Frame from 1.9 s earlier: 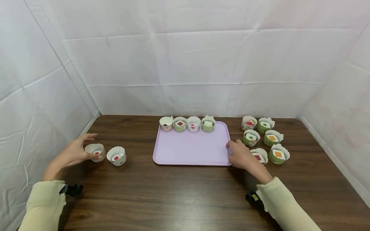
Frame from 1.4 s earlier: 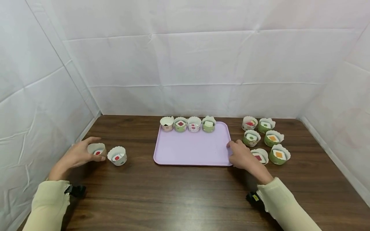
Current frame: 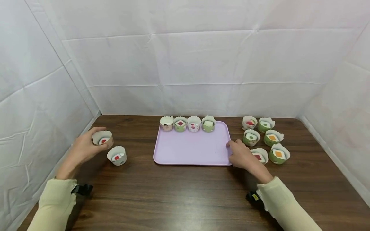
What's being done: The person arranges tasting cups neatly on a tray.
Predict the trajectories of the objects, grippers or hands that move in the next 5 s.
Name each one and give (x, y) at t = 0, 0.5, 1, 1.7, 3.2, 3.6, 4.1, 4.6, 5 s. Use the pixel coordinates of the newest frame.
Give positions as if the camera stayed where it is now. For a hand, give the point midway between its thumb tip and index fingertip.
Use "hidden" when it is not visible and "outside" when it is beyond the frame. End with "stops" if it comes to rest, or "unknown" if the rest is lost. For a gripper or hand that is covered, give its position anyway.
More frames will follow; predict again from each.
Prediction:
pink paper cup with red dot sample: (103, 140) (113, 133) (135, 125) (162, 130) (164, 135) stops
left hand: (112, 135) (120, 126) (142, 119) (167, 128) (168, 131) (166, 129) (157, 126) (141, 132) (128, 138)

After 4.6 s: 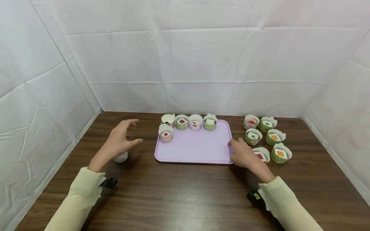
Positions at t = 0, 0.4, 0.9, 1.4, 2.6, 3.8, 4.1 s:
white paper cup with red dot sample: (120, 156) (120, 156) (120, 156) (119, 152) (118, 145) (132, 134) (139, 131)
left hand: (143, 130) (130, 136) (127, 146) (127, 149) (126, 141) (139, 130) (146, 127)

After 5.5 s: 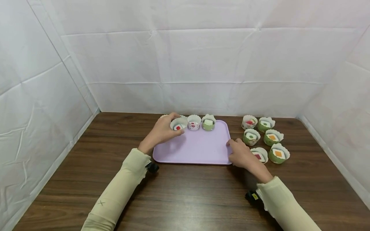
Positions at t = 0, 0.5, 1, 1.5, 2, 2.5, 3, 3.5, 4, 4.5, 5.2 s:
white paper cup with red dot sample: (179, 125) (180, 132) stops
left hand: (184, 124) (185, 130) (185, 130) (185, 131) (178, 128) (159, 132) (156, 140) (160, 142) stops
right hand: (229, 150) (229, 149) (229, 149) (229, 149) (229, 149) (229, 149) (230, 150) (230, 150) (232, 146) (260, 136) (284, 147)

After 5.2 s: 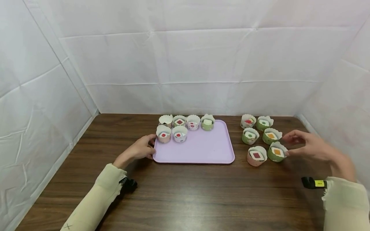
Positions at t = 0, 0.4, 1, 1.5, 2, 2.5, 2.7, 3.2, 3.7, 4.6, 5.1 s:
green paper cup with orange square sample: (277, 153) (277, 153) (278, 152) (278, 152) (278, 153) (280, 153) (281, 154) (285, 153) (278, 147) (253, 140) (236, 141)
right hand: (282, 145) (283, 148) (279, 151) (277, 151) (276, 150) (278, 151) (279, 152) (283, 151) (275, 145) (251, 140) (235, 139)

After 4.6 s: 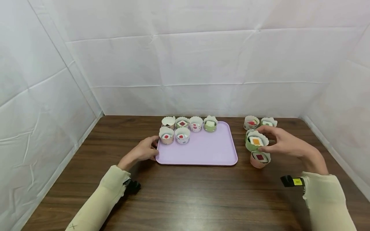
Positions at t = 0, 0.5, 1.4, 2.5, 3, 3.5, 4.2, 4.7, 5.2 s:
green paper cup with orange square sample: (256, 142) (239, 142) (211, 137) (199, 136) stops
right hand: (254, 142) (237, 141) (211, 135) (200, 135) (199, 134) (199, 135) (204, 131) (210, 126) (228, 135)

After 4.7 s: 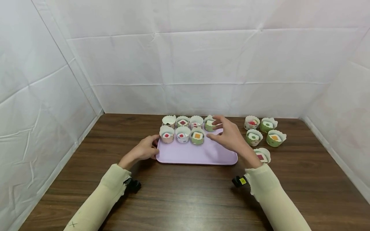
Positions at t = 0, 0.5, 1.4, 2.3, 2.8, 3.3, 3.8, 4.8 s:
pink paper cup with dark red square sample: (261, 157) (261, 157) (261, 157) (260, 158) (260, 158) (260, 157) (257, 154) (242, 141)
right hand: (211, 126) (229, 135) (260, 150) (258, 157) (257, 157) (256, 155) (253, 153) (239, 140)

